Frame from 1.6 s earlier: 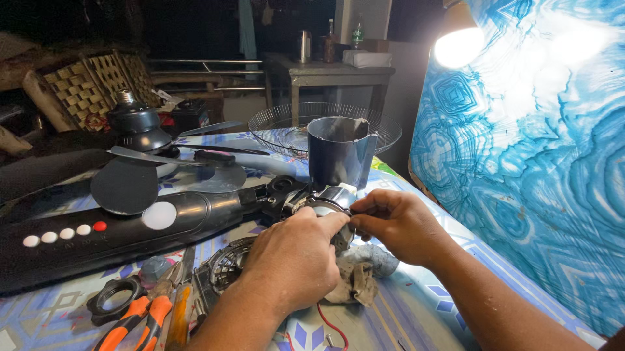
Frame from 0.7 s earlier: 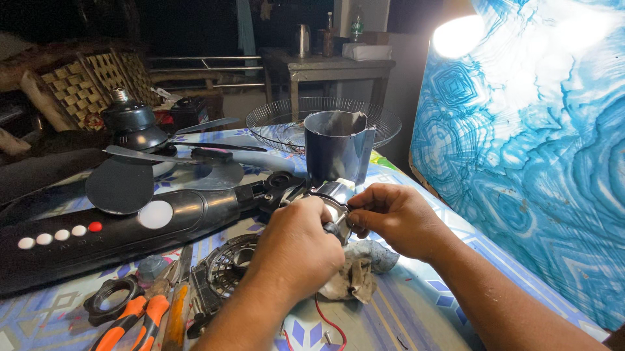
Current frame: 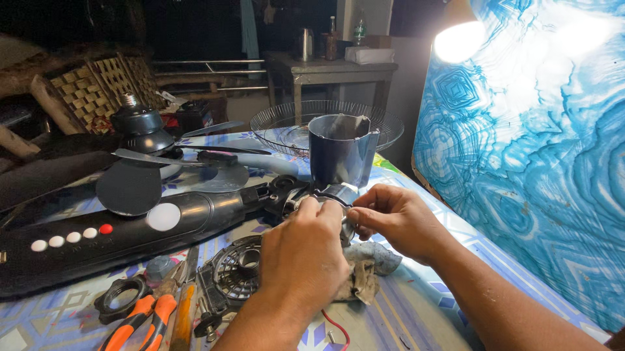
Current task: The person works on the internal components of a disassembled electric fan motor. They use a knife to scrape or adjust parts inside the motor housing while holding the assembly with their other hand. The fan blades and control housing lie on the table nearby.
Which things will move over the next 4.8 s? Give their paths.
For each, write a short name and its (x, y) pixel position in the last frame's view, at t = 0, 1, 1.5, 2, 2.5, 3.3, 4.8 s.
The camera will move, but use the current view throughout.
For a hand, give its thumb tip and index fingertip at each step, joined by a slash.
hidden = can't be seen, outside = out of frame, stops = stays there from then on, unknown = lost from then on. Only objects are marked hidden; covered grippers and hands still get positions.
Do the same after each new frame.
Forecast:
left hand: (334, 241)/(332, 223) (329, 232)/(322, 238) (326, 236)/(322, 242) (331, 233)/(326, 242) (338, 236)/(337, 227) (325, 248)/(324, 237) (327, 218)/(334, 220)

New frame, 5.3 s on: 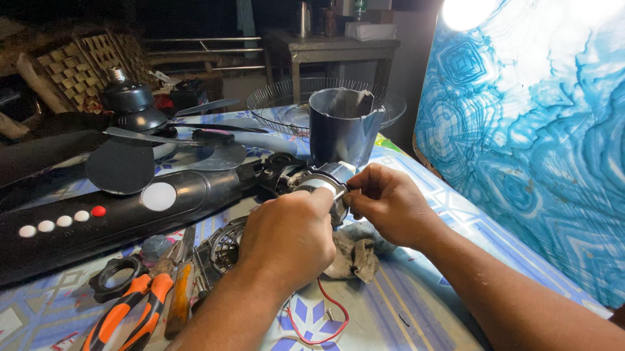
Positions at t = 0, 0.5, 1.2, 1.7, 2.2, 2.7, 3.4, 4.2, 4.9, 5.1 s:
dark-handled screwdriver: (336, 198) (332, 201) (327, 204) (323, 209) (328, 202) (332, 203) (320, 206) (323, 208) (320, 203) (316, 208)
left hand: (324, 217)/(324, 207) (326, 222)/(323, 213) (326, 208)/(322, 204) (321, 217)/(321, 233) (317, 206)/(317, 212) (328, 215)/(318, 210) (319, 218)/(312, 223) (329, 211)/(328, 231) (320, 215)/(318, 219) (313, 223)/(317, 231)
right hand: (346, 196)/(347, 191) (349, 197)/(349, 193) (344, 204)/(346, 193) (347, 203)/(344, 191) (345, 202)/(343, 193) (345, 201)/(346, 194) (343, 203)/(344, 194) (346, 188)/(338, 168) stops

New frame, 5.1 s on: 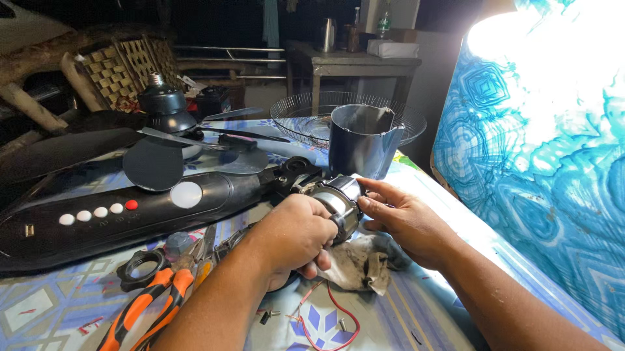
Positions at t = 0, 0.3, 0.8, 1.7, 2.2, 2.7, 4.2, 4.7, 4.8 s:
dark-handled screwdriver: (335, 218) (336, 219) (339, 220) hidden hidden (341, 217) (366, 217) (373, 231) (372, 232)
left hand: (331, 233)/(334, 241) (334, 238)/(335, 219) (332, 231)/(334, 228) (333, 235)/(335, 218) (346, 236)/(340, 231) (337, 228)/(338, 229) (370, 228)/(358, 218) (376, 243)/(360, 238) (377, 241)/(360, 238)
right hand: (363, 201)/(355, 184) (363, 200)/(354, 184) (364, 204)/(354, 186) (366, 199)/(355, 187) (365, 201)/(352, 188) (365, 199)/(351, 187) (455, 239)/(448, 232) (450, 242)/(445, 238) (450, 242)/(446, 239)

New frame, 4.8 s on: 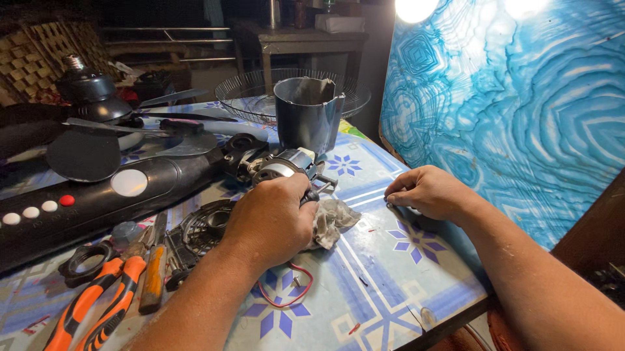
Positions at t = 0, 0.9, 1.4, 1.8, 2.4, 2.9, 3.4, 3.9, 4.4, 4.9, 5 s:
dark-handled screwdriver: (311, 196) (252, 150) (224, 180) (232, 171) (234, 147) (226, 167) (228, 170) (232, 172) stops
left hand: (315, 204)/(301, 204) (259, 152)/(248, 139) (235, 185)/(218, 167) (244, 169)/(235, 155) (240, 149)/(246, 157) (225, 175)/(223, 166) (227, 177)/(224, 169) (229, 179)/(230, 165) (230, 180)/(230, 166) (234, 180)/(232, 162) (237, 180)/(232, 162)
right hand: (390, 200)/(388, 199) (363, 140)/(362, 143) (325, 130)/(322, 126) (306, 131)/(307, 122) (300, 140)/(296, 131) (288, 144)/(281, 139) (268, 148)/(257, 128) (265, 152)/(257, 129) stops

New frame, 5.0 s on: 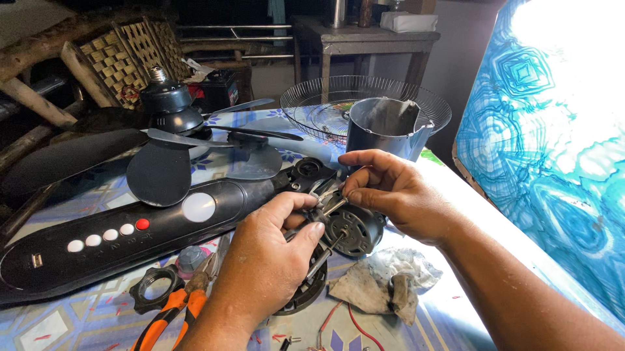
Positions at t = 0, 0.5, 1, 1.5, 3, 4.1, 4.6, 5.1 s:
dark-handled screwdriver: (318, 215) (322, 239) (375, 279) (395, 314) hidden hidden hidden hidden
knife with orange-brown handle: (227, 304) (227, 304) (227, 304) (227, 304) (206, 308) hidden (257, 207) (372, 179)
thin red wire: (362, 331) (362, 331) (362, 331) (362, 331) (319, 300) (320, 300) (324, 298) (328, 298)
left hand: (326, 225)/(318, 201) (331, 254)/(333, 223) (372, 294)/(367, 280) (330, 224)/(329, 223) (209, 277)/(206, 264) (221, 283)/(219, 277) (246, 224)/(231, 206) (350, 214)/(343, 190)
right hand: (353, 195)/(342, 164) (361, 215)/(346, 183) (389, 266)/(374, 243) (377, 341)/(367, 324) (422, 153)/(407, 137) (360, 193)/(346, 179) (376, 179)/(363, 166) (374, 189)/(356, 177)

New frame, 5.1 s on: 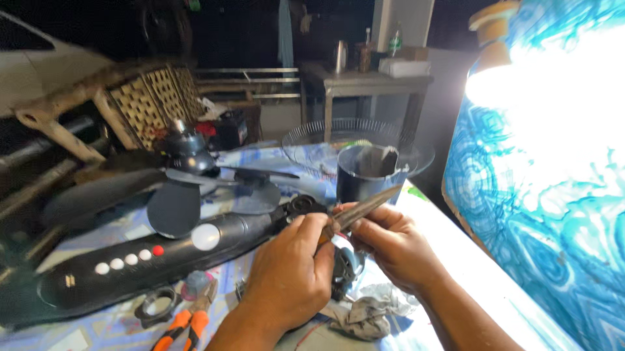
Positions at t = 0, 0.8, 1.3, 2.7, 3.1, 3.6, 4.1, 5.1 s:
knife with orange-brown handle: (335, 224) (334, 244) (321, 253) (289, 237) (301, 241) (288, 244) (287, 236) (327, 240)
thin red wire: (315, 326) (321, 324) (345, 262) (330, 251) (333, 254) (335, 246) (354, 220) (339, 292)
left hand: (331, 246)/(326, 225) (333, 264)/(338, 213) (324, 267)/(332, 220) (313, 243)/(315, 244) (329, 254)/(325, 254) (321, 244)/(316, 229) (316, 230)/(311, 237) (327, 251)/(322, 209)
right hand: (356, 223)/(341, 211) (351, 243)/(336, 243) (358, 247)/(342, 240) (341, 258)/(332, 258) (343, 258)/(336, 261) (346, 247)/(338, 249) (368, 207)/(362, 207) (350, 230)/(338, 228)

